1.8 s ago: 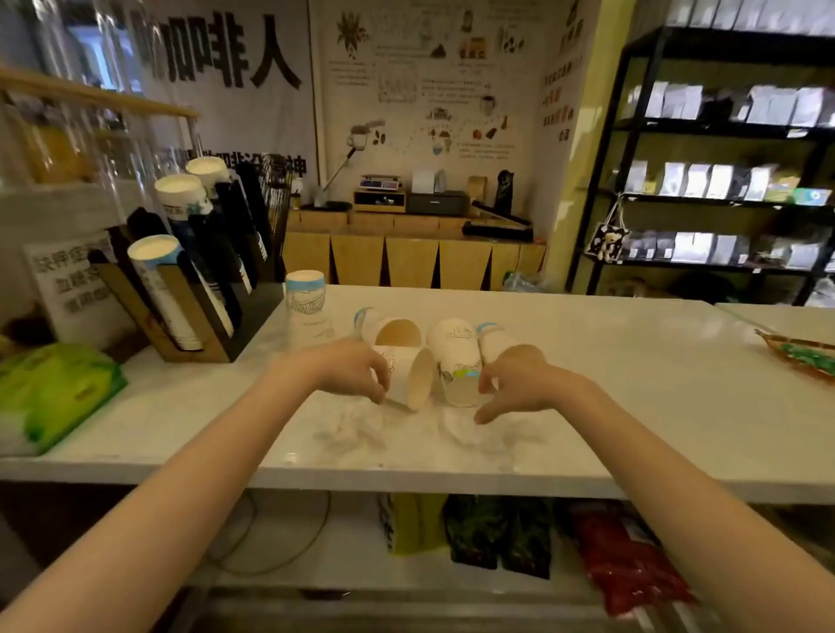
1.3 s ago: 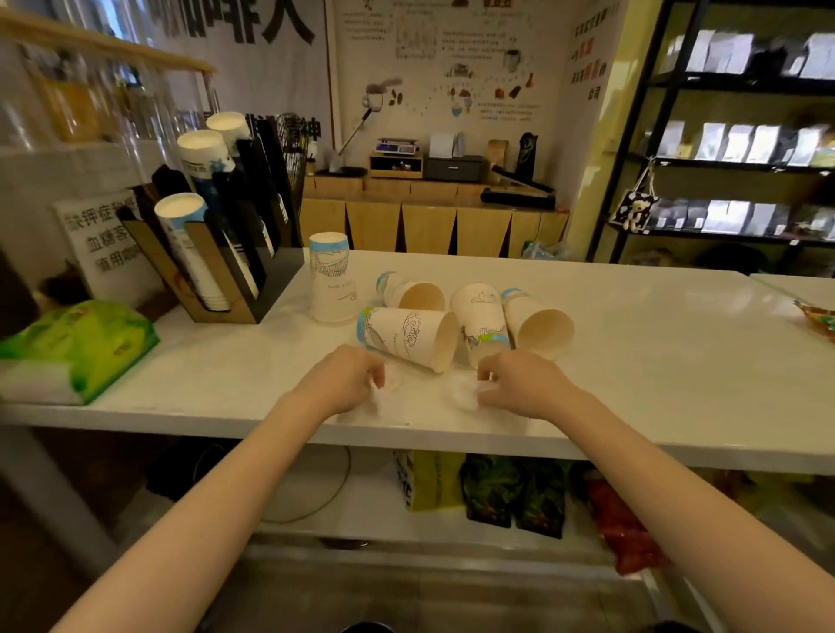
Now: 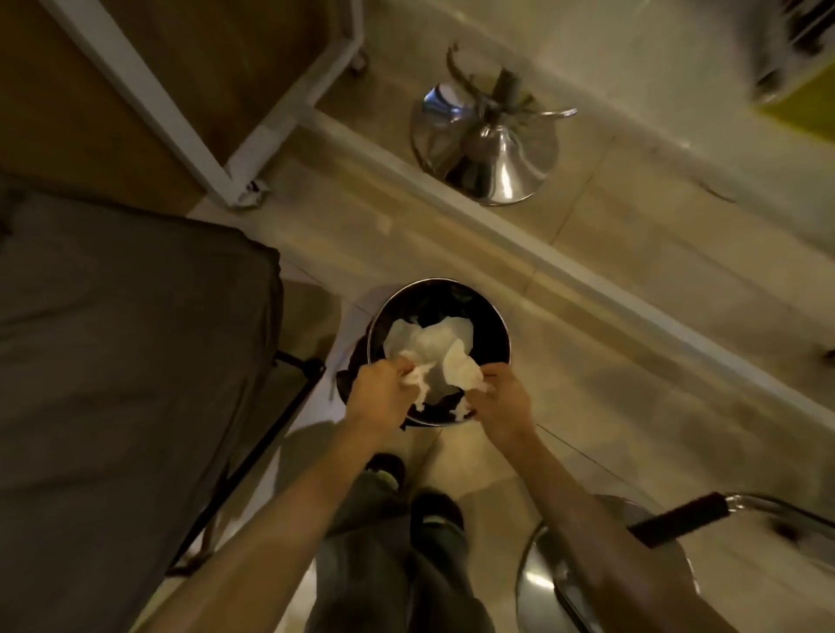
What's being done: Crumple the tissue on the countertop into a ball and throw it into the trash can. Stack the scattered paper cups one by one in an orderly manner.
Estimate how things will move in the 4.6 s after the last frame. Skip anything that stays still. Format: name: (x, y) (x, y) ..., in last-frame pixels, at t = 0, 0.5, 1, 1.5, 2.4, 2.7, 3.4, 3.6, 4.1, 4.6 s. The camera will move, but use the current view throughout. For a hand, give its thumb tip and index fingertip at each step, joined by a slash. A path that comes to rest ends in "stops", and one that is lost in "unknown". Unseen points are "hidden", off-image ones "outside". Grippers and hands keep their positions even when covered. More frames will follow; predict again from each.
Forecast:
crumpled white tissue: (417, 380) (403, 332) hidden hidden hidden hidden hidden hidden hidden hidden
crumpled white tissue: (462, 371) (452, 346) hidden hidden hidden hidden hidden hidden hidden hidden
left hand: (414, 385)/(413, 367) (429, 379)/(414, 344) (650, 87)/outside unknown
right hand: (470, 392)/(476, 378) (448, 382)/(465, 352) (640, 120)/outside unknown

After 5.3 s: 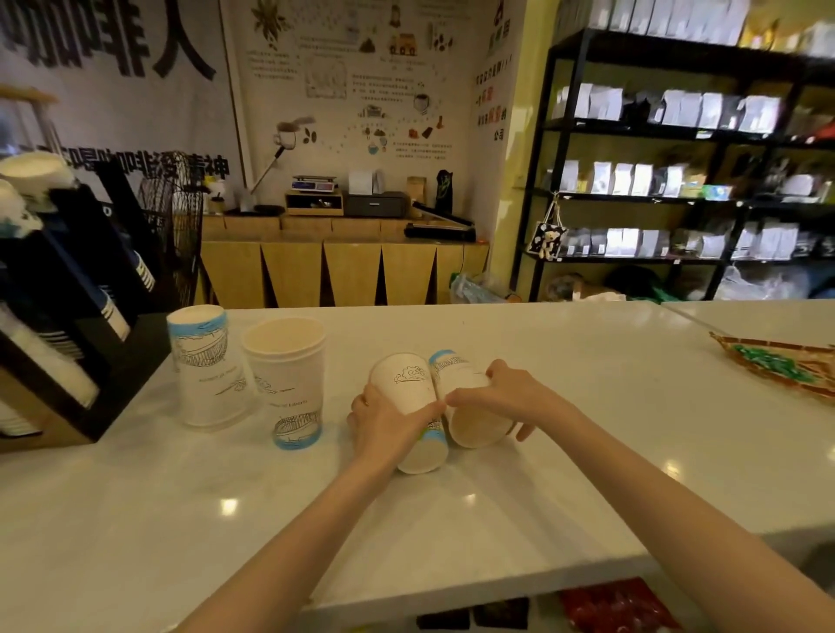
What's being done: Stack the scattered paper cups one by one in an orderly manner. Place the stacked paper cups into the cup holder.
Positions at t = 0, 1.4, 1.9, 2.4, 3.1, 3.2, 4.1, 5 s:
white paper cup with blue base: (290, 389) (290, 389) (274, 385) (266, 389) (287, 356) (289, 328) (198, 242) (204, 329)
white paper cup with blue-green base: (411, 410) (279, 309) hidden hidden hidden hidden hidden hidden
white paper cup with blue band: (470, 398) (317, 205) (284, 298) hidden hidden hidden hidden hidden
left hand: (444, 402)/(374, 384) (302, 345)/(253, 274) (303, 347)/(248, 293) (297, 349)/(254, 298) (286, 338)/(281, 303) (269, 313)/(258, 279) (220, 318)/(170, 287) (226, 386)/(173, 376)
right hand: (447, 397)/(485, 378) (325, 144)/(334, 130) (247, 309)/(261, 270) (239, 321)/(262, 272) (287, 408)/(286, 353) (297, 379)/(300, 328) (176, 221)/(198, 190) (173, 328)/(191, 283)

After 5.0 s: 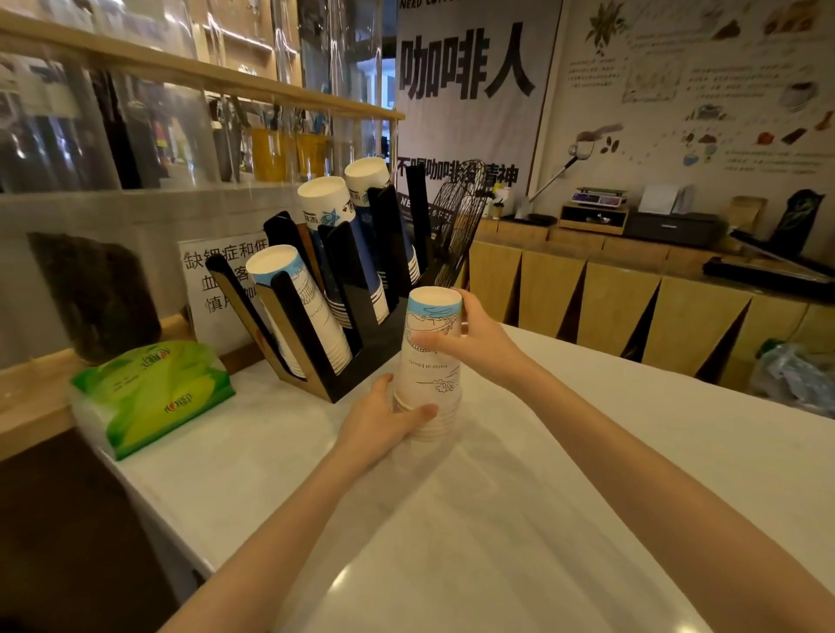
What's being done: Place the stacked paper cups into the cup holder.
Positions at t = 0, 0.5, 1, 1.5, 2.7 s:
white paper cup with blue base: (431, 350) (431, 346) (364, 165) (229, 104) (261, 246)
left hand: (438, 404)/(401, 372) (445, 407)/(416, 366) (380, 247)/(372, 212) (226, 175)/(259, 165) (260, 273)/(275, 244)
right hand: (411, 331)/(442, 289) (421, 393)/(438, 353) (373, 231)/(395, 189) (235, 140)/(279, 139) (303, 255)/(308, 267)

